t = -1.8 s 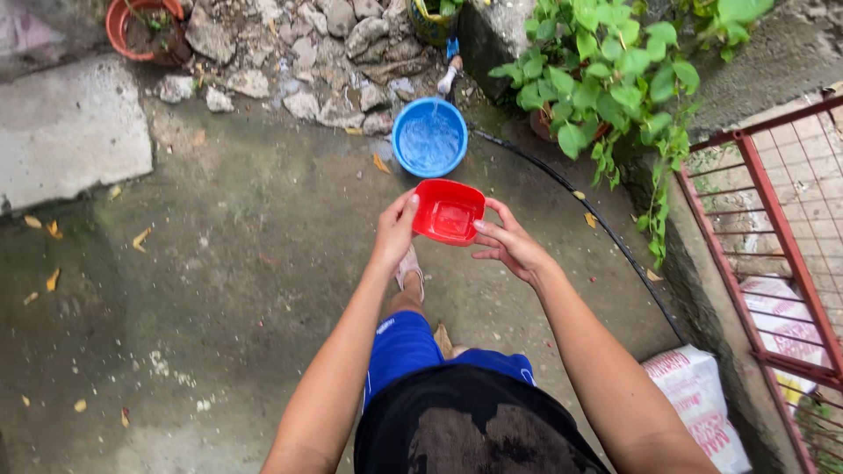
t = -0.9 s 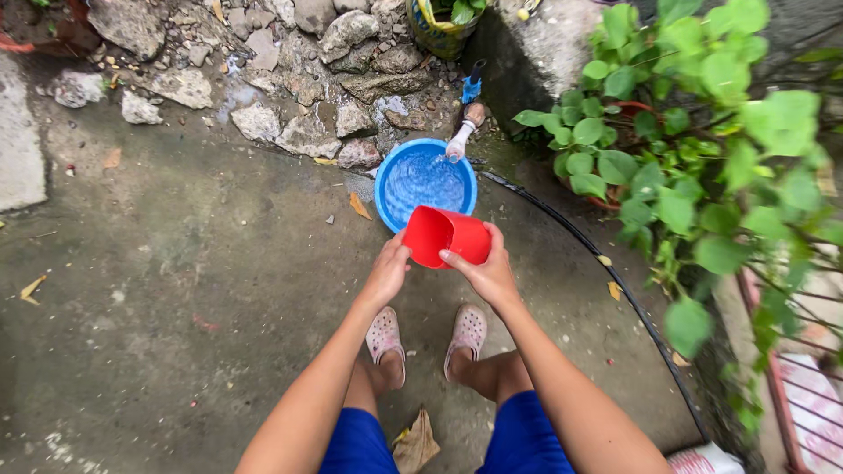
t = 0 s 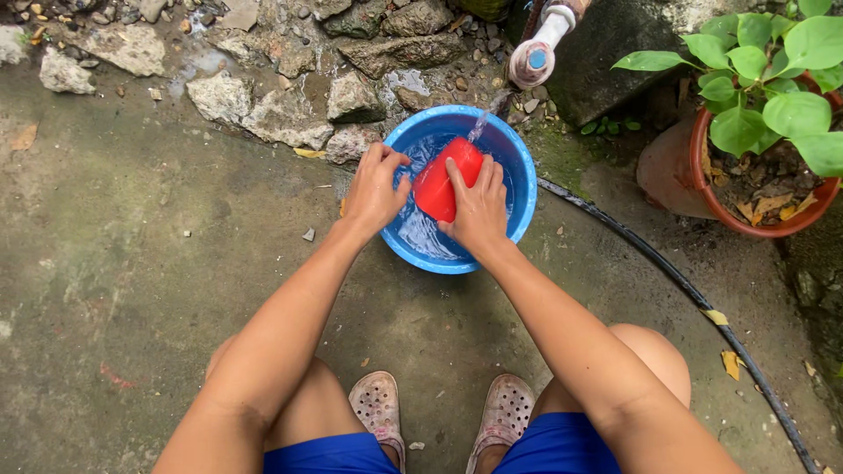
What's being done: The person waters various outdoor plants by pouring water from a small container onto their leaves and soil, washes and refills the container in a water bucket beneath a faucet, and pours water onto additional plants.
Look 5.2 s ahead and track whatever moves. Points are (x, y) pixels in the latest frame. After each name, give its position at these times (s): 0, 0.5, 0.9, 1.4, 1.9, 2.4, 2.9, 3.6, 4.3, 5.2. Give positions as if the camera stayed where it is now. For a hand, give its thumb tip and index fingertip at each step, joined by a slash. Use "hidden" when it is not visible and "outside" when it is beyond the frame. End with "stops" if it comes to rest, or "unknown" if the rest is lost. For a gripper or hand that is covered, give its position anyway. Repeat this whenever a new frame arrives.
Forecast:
red plastic container: (447, 178) (446, 190) (445, 189) (446, 195) (451, 184) (461, 188) (471, 193) (454, 184) stops
left hand: (407, 178)/(406, 163) (416, 197)/(411, 175) (429, 187)/(402, 153) (422, 174)/(425, 171) (411, 175)/(428, 169) (428, 175)/(444, 175) (436, 171)/(461, 179) (421, 154)/(429, 163) (422, 127)/(420, 124) (447, 100)/(442, 57)
right hand: (441, 226)/(449, 156) (455, 195)/(482, 158) (468, 204)/(459, 176) (472, 210)/(458, 187) (487, 181)/(473, 175) (491, 199)/(478, 169) (502, 205)/(493, 177) (487, 212)/(473, 166) (483, 211)/(469, 167) (492, 209)/(476, 162)

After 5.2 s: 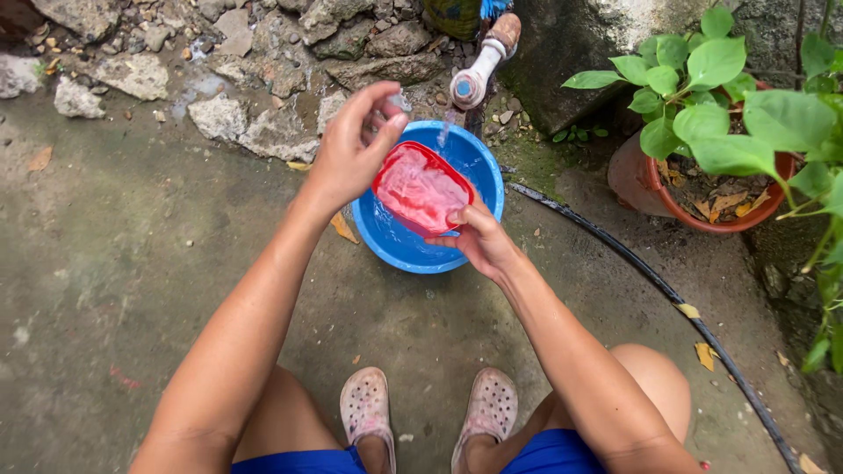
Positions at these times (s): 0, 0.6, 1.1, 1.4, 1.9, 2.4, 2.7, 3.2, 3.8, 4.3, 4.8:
red plastic container: (421, 190) (444, 238) hidden hidden hidden hidden hidden hidden hidden hidden hidden
left hand: (406, 123)/(399, 87) (310, 197)/(364, 162) unknown
right hand: (454, 216)/(443, 174) (547, 328)/(479, 186) unknown

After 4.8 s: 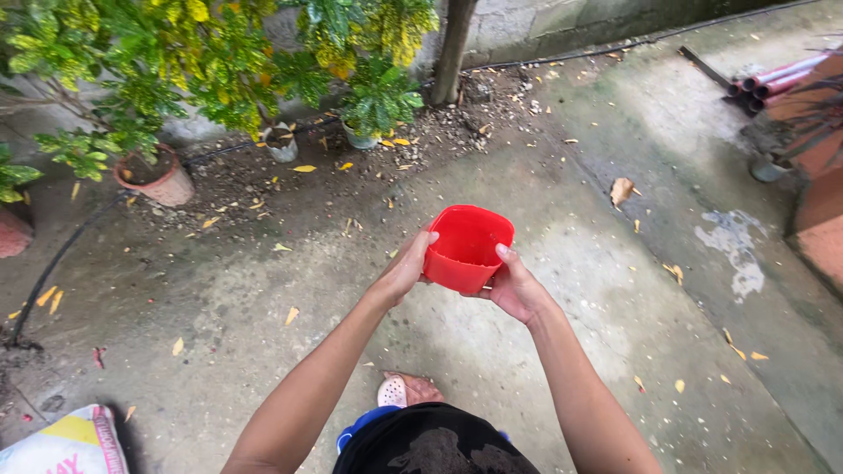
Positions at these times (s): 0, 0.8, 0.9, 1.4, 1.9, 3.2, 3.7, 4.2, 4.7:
red plastic container: (468, 249) (334, 176) (325, 164) (346, 90) (393, 25) outside outside outside outside
left hand: (433, 232)/(445, 225) (295, 165)/(303, 157) (287, 152)/(295, 146) (311, 73)/(325, 82) outside/(374, 23) outside outside outside outside
right hand: (502, 245)/(476, 241) (359, 162)/(341, 171) (352, 149)/(334, 160) (370, 78)/(359, 87) (412, 9)/(409, 26) outside outside outside outside

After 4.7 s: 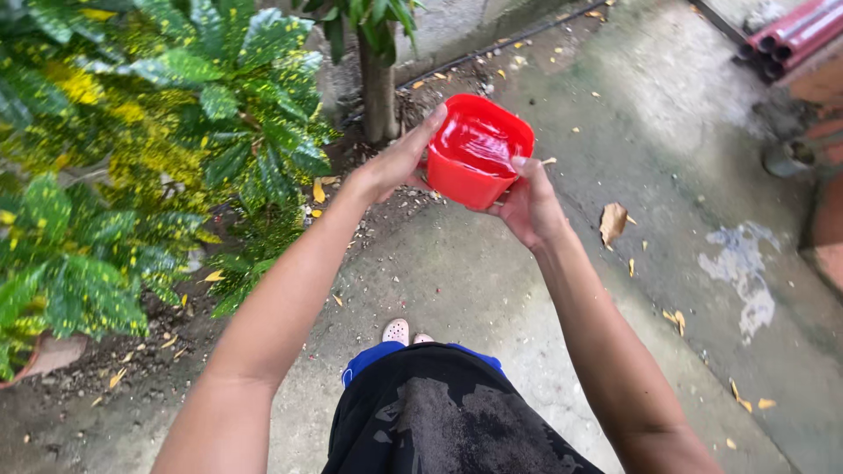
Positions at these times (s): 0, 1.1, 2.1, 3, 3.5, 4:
red plastic container: (478, 151) (556, 207) (700, 102) outside outside outside
left hand: (436, 108)/(451, 114) (541, 183)/(543, 180) (686, 78)/(679, 81) outside outside outside
right hand: (521, 157)/(492, 144) (582, 218)/(568, 200) (733, 105)/(706, 103) outside outside outside

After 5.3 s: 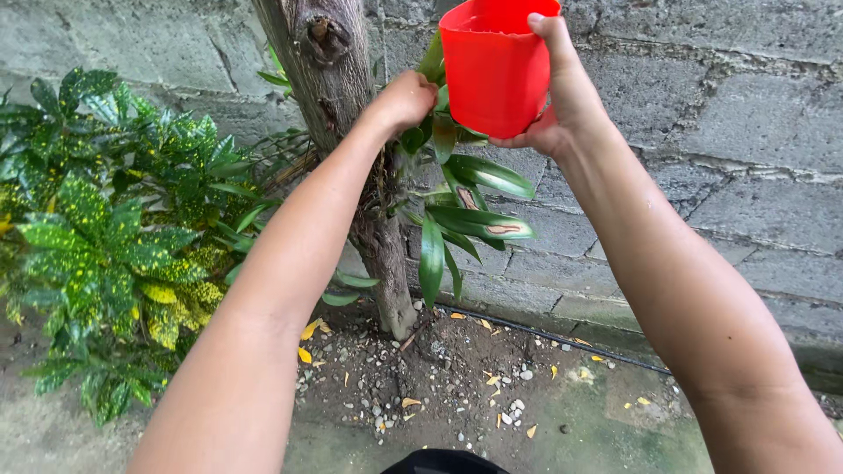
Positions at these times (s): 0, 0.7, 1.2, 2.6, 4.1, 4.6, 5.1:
red plastic container: (498, 66) (507, 163) (440, 265) (304, 350) (247, 239) (270, 158) (259, 151)
left hand: (434, 92)/(437, 90) (416, 119)/(409, 115) (354, 250)/(389, 222) (262, 350)/(284, 325) (296, 219)/(305, 232) (350, 159)/(343, 178) (342, 151)/(348, 163)
right hand: (536, 22)/(523, 35) (571, 134)/(506, 142) (495, 266)/(442, 242) (320, 361)/(317, 343) (208, 233)/(298, 237) (237, 119)/(324, 142) (230, 113)/(306, 130)

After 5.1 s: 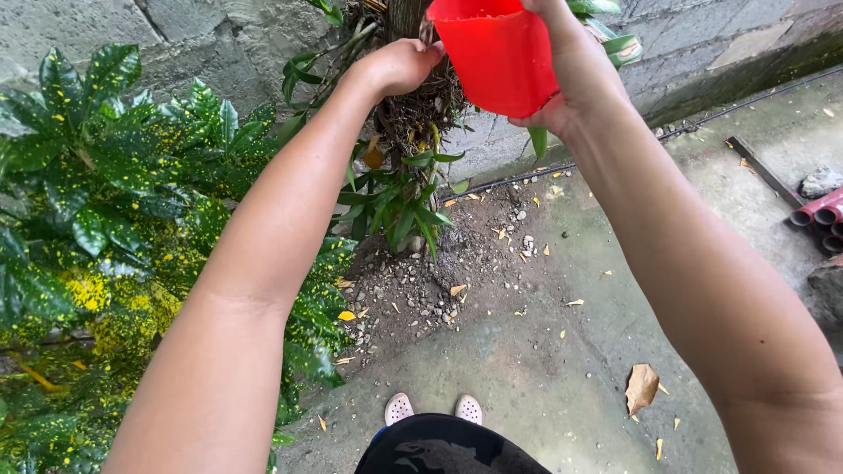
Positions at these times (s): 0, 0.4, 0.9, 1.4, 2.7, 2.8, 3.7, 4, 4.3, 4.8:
red plastic container: (498, 50) (506, 57) (555, 83) (516, 113) outside outside outside outside outside outside
left hand: (441, 47)/(427, 65) (422, 32)/(417, 46) (450, 47)/(439, 50) (454, 60)/(455, 77) outside outside outside outside outside outside
right hand: outside/(523, 6) outside/(542, 14) (620, 44)/(603, 44) (593, 91)/(518, 98) outside outside outside outside outside outside

